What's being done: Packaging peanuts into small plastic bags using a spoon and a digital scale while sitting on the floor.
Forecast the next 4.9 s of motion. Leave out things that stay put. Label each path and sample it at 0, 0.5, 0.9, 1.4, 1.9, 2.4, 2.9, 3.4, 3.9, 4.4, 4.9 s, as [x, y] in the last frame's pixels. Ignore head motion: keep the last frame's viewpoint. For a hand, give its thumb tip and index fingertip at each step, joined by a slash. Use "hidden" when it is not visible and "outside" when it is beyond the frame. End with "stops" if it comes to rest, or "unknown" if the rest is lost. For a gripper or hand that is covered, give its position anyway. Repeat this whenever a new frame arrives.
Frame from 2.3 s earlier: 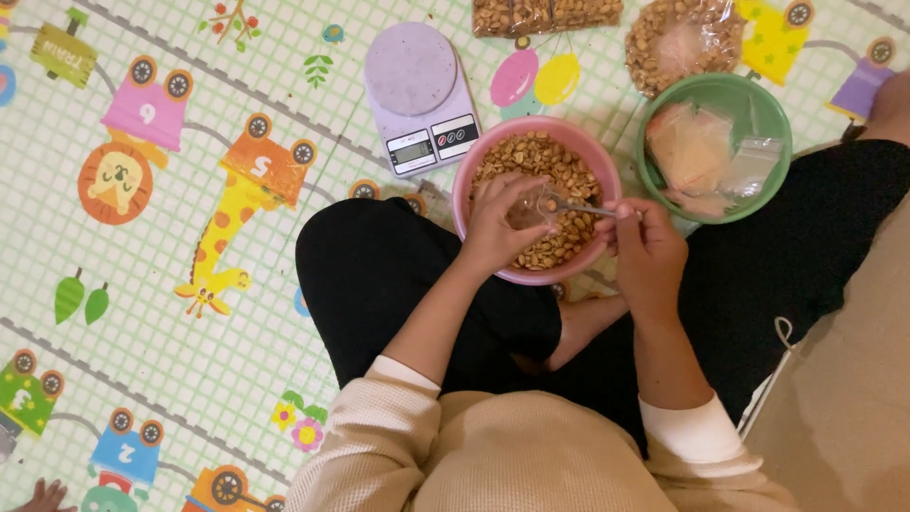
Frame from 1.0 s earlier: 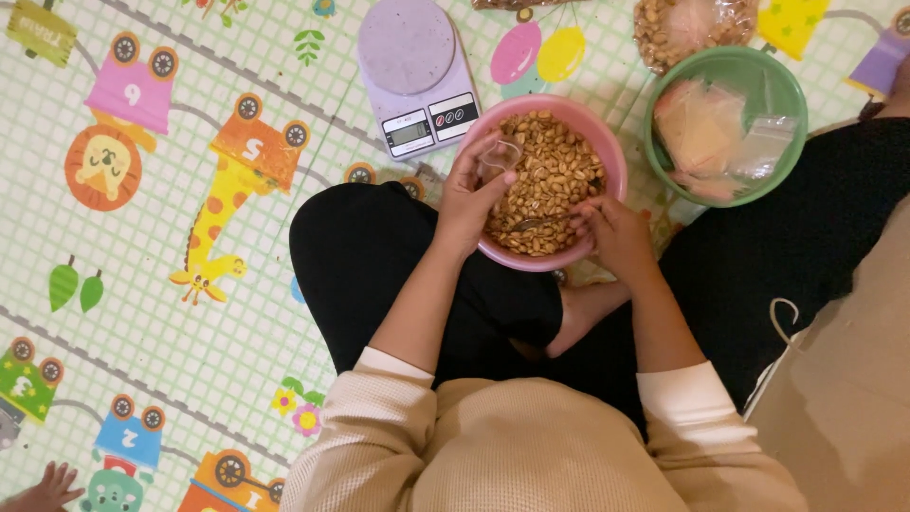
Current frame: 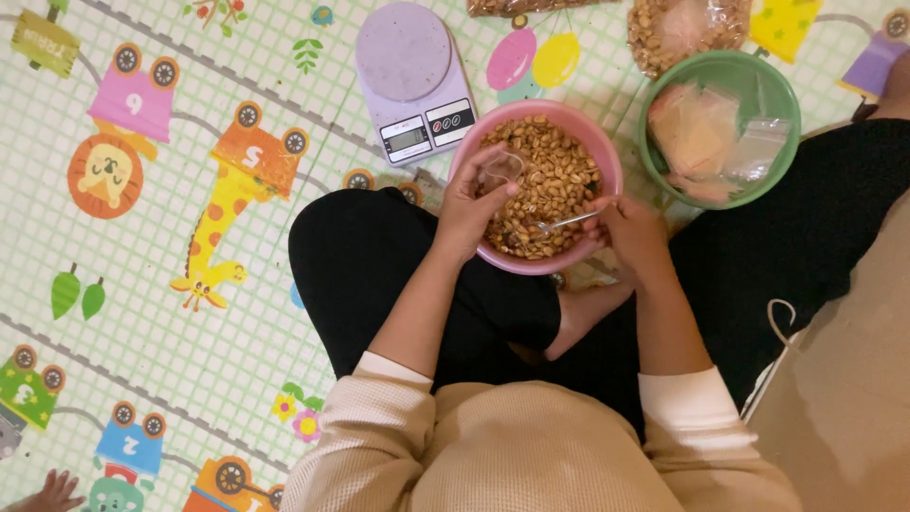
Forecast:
metal spoon: [572, 220] [611, 190] [555, 196] [612, 193] [589, 213] [577, 212] [574, 206] stops
small clear plastic bag: [499, 174] [524, 196] [520, 197] [502, 183] [498, 180] [403, 62] [400, 50] [395, 59] stops
left hand: [520, 188]/[500, 145] [547, 224]/[536, 171] [546, 220]/[533, 167] [517, 197]/[506, 152] [499, 168]/[497, 139] [371, 61]/[373, 57] [372, 47]/[365, 44] [338, 75]/[328, 83] [345, 75]/[345, 80] [351, 81]/[352, 86] [371, 76]/[364, 86]
right hand: [605, 207]/[592, 206] [673, 184]/[654, 180] [580, 195]/[570, 194] [681, 213]/[664, 207] [642, 221]/[629, 216] [629, 217]/[617, 214] [617, 212]/[606, 208] stops

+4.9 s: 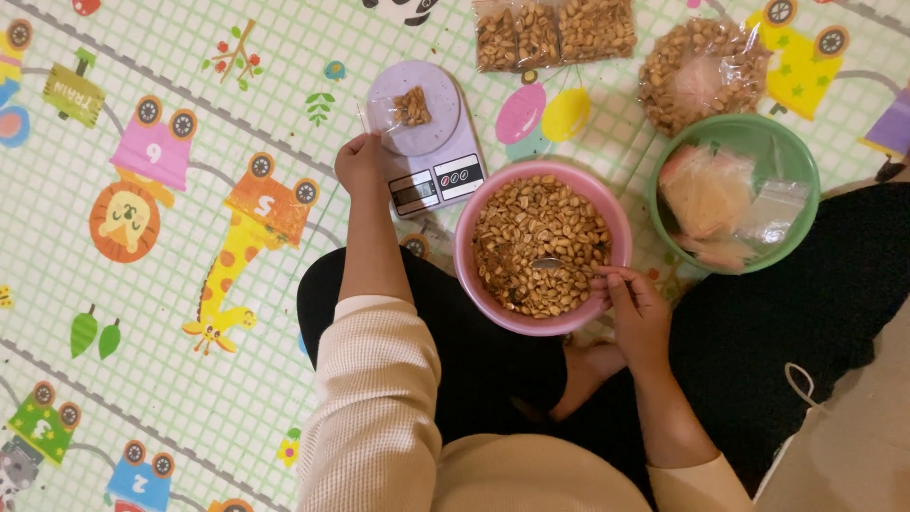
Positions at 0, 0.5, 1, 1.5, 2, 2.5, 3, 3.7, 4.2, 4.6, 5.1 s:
metal spoon: [569, 266] [576, 263] [610, 257] [611, 239] [556, 239] [551, 235] [561, 232] [592, 241] [567, 276] [601, 231] [560, 228]
small clear plastic bag: [398, 111] [382, 118] [487, 236] [508, 267] [483, 251] [484, 250] [490, 249] [525, 257] [533, 264] [524, 261] [529, 272]
left hand: [375, 130]/[368, 138] [390, 113]/[389, 117] [467, 219]/[465, 222] [533, 277]/[529, 256] [515, 255]/[499, 241] [515, 253]/[501, 240] [519, 258]/[505, 235] [545, 277]/[542, 251] [555, 293]/[552, 257] [548, 280]/[544, 245] [555, 293]/[549, 264]
right hand: [612, 275]/[600, 271] [625, 272]/[614, 269] [669, 262]/[647, 259] [639, 255]/[638, 250] [578, 237]/[579, 242] [587, 237]/[583, 237] [601, 239]/[589, 232] [649, 242]/[628, 239] [595, 280]/[587, 274] [651, 236]/[634, 236] [560, 236]/[567, 232]

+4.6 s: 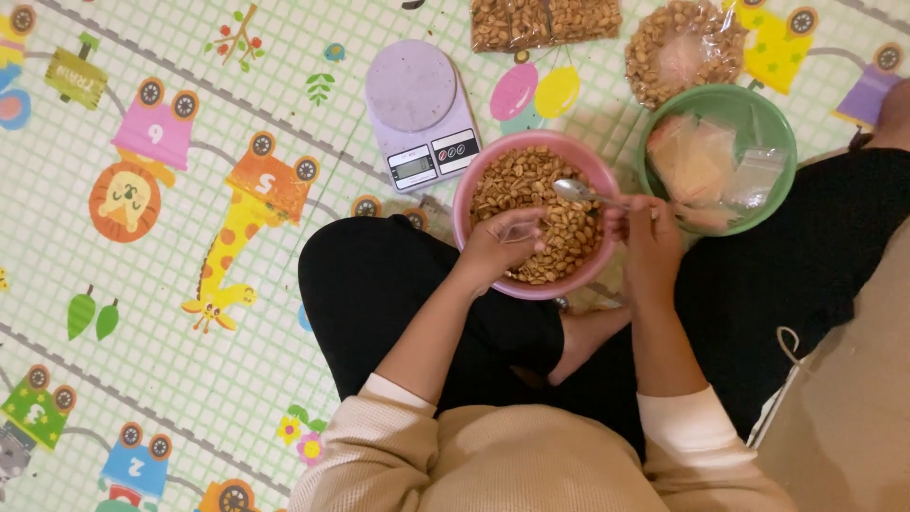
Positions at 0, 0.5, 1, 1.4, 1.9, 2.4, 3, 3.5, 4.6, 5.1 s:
metal spoon: [594, 198] [556, 196] [557, 192] [589, 200] [571, 228] [613, 218] [606, 213] [587, 209] [580, 209] [579, 208]
small clear plastic bag: [520, 232] [525, 243] [531, 247] [530, 237] [529, 235] [512, 219] [424, 110] [408, 84] [400, 90] [398, 80]
left hand: [545, 248]/[540, 215] [551, 261]/[545, 233] [555, 267]/[550, 238] [554, 260]/[551, 227] [551, 258]/[543, 224] [535, 213]/[528, 206] [401, 98]/[389, 98] [378, 73]/[376, 78] [365, 95]/[361, 107] [387, 93]/[384, 95]
right hand: [642, 200]/[626, 201] [555, 203]/[562, 200] [589, 201]/[581, 195] [637, 198]/[621, 199] [619, 227]/[607, 229] [669, 228]/[650, 230] [651, 217]/[636, 219] [634, 213]/[621, 216] [627, 214]/[612, 217] [625, 213]/[610, 215]

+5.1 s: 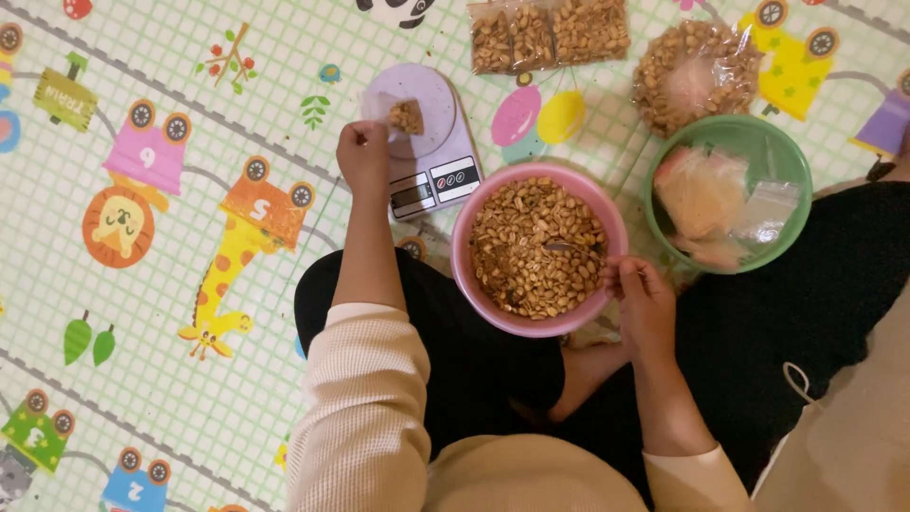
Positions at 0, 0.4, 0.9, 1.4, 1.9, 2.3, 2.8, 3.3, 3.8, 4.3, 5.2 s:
metal spoon: [580, 252] [595, 254] [580, 255] [566, 246] [558, 232] [553, 226] [583, 238] [579, 277] [571, 297] [628, 270] [596, 269]
small clear plastic bag: [394, 115] [435, 183] [511, 289] [541, 316] [538, 322] [546, 313] [530, 292] [532, 279] [529, 288] [524, 289] [554, 257]
left hand: [382, 128]/[380, 130] [404, 168]/[401, 180] [504, 282]/[501, 276] [558, 327]/[570, 306] [563, 330]/[566, 318] [566, 319]/[567, 306] [553, 298]/[548, 290] [556, 301]/[544, 288] [559, 302]/[546, 287] [526, 260]/[533, 254] [542, 281]/[544, 253]
right hand: [628, 260]/[612, 261] [637, 262]/[624, 258] [598, 262]/[595, 259] [602, 255]/[594, 247] [596, 240]/[587, 233] [589, 233]/[581, 227] [635, 241]/[619, 235] [639, 271]/[620, 274] [613, 317]/[597, 308] [681, 272]/[660, 270] [611, 280]/[608, 265]

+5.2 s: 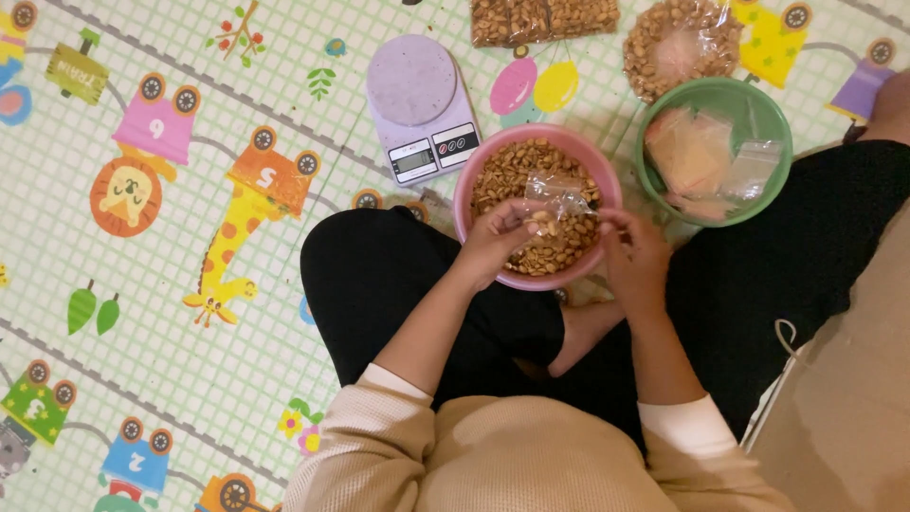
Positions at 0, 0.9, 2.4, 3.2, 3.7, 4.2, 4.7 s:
small clear plastic bag: [552, 205] [560, 215] [550, 243] [545, 254] stops
left hand: [540, 229]/[542, 202] [555, 246]/[551, 218] [553, 249]/[552, 234] [551, 242]/[553, 233] [556, 240]/[560, 231] stops
right hand: [606, 226]/[603, 212] [558, 245]/[564, 221] [550, 245]/[553, 236] [565, 241]/[570, 229] stops

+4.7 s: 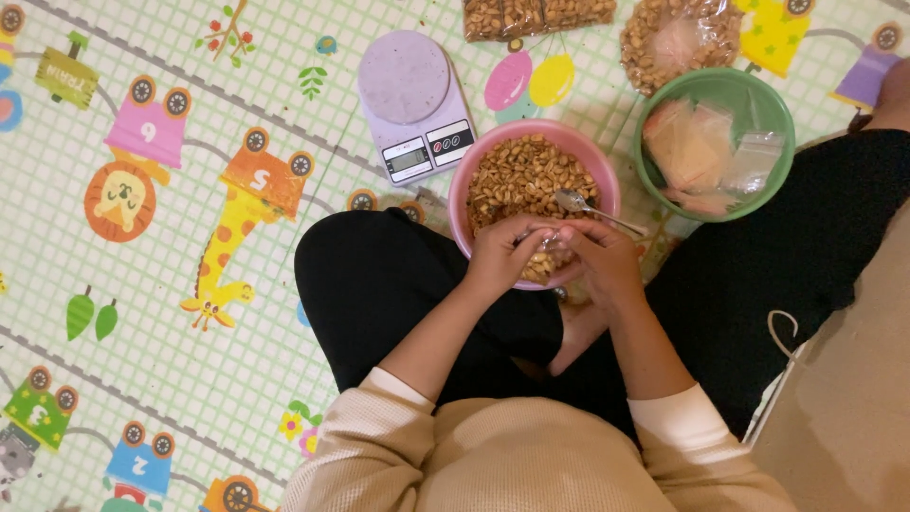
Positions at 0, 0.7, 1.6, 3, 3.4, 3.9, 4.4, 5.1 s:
small clear plastic bag: [545, 256] [545, 253] [547, 247] [544, 249] [540, 246] [547, 240] [561, 229] [559, 216]
left hand: [551, 233]/[555, 228] [549, 233]/[553, 227] [539, 228]/[545, 232] [546, 232]/[545, 224] [535, 225]/[536, 220] [531, 223]/[533, 216] [548, 253]/[551, 230] [545, 234]/[539, 215]
right hand: [564, 232]/[561, 225] [552, 230]/[557, 222] [557, 225]/[562, 220] [553, 231]/[555, 227] [550, 232]/[551, 227] [574, 228]/[570, 223] [606, 209]/[591, 206] [551, 236]/[556, 232]

